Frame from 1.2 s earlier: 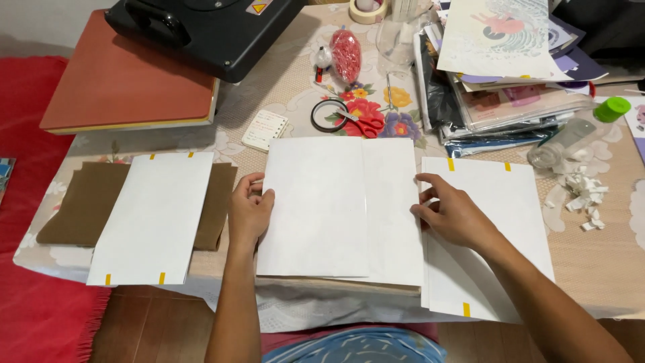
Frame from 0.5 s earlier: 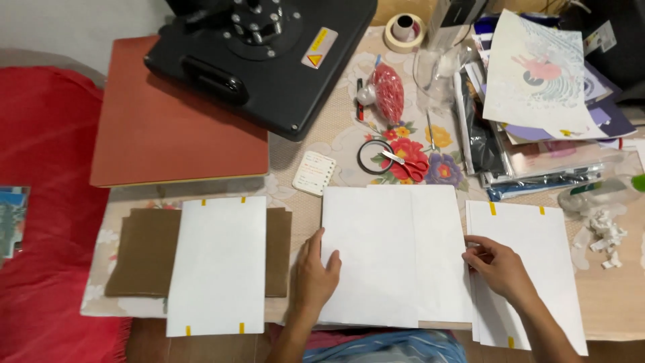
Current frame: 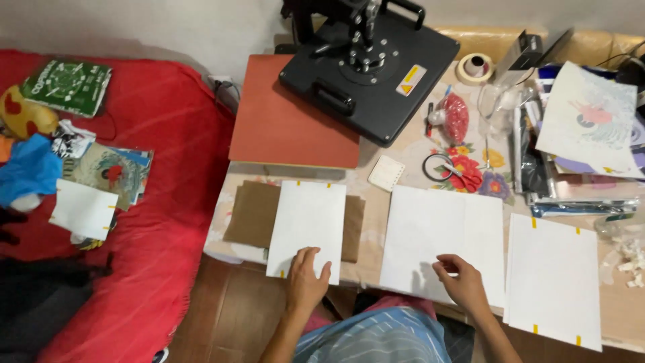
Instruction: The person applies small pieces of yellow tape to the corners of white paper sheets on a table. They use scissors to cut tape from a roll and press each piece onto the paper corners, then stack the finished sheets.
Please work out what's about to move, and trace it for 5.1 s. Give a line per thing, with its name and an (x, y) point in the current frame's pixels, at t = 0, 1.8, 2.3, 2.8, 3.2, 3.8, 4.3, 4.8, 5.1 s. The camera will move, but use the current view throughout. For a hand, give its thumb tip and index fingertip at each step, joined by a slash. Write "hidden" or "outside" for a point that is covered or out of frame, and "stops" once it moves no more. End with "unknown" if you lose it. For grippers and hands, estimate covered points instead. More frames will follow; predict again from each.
plain white paper sheet: (428, 244) (428, 244) (428, 244) (428, 244) (428, 243) (371, 229) (395, 216) (464, 247) (471, 248)
left hand: (328, 266)/(320, 252) (335, 6)/outside outside outside (329, 242)/(334, 239) (331, 214)/(338, 201) (374, 228)/(378, 219) (427, 259)/(404, 239) (420, 280)/(408, 262)

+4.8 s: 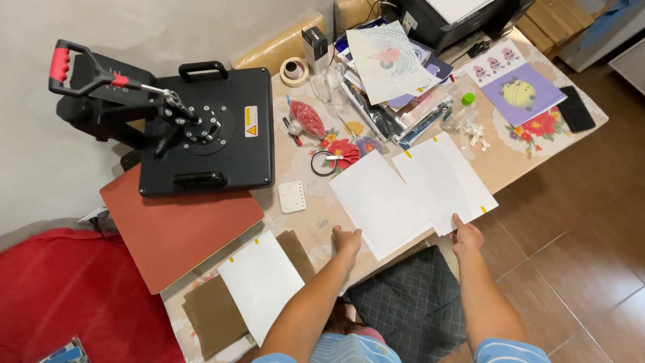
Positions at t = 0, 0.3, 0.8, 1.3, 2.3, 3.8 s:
white sheet with yellow tape tabs: (444, 183) (451, 185) (498, 192) (308, 225) (202, 225) (191, 210)
white sheet with yellow tape tabs: (262, 285) (262, 285) (262, 285) (262, 285) (262, 285) (313, 264)
brown protective sheet: (220, 311) (220, 311) (220, 311) (220, 311) (220, 311) (237, 303)
left hand: (363, 230)/(339, 227) (370, 250)/(354, 242) (395, 233)/(399, 239) (258, 268)/(251, 249) (171, 237)/(164, 233) (203, 334)/(204, 328)
right hand: (453, 214)/(465, 223) (461, 216)/(473, 223) (503, 210)/(515, 210) (359, 303)/(358, 265) (244, 245)/(248, 241) (337, 256)/(344, 250)

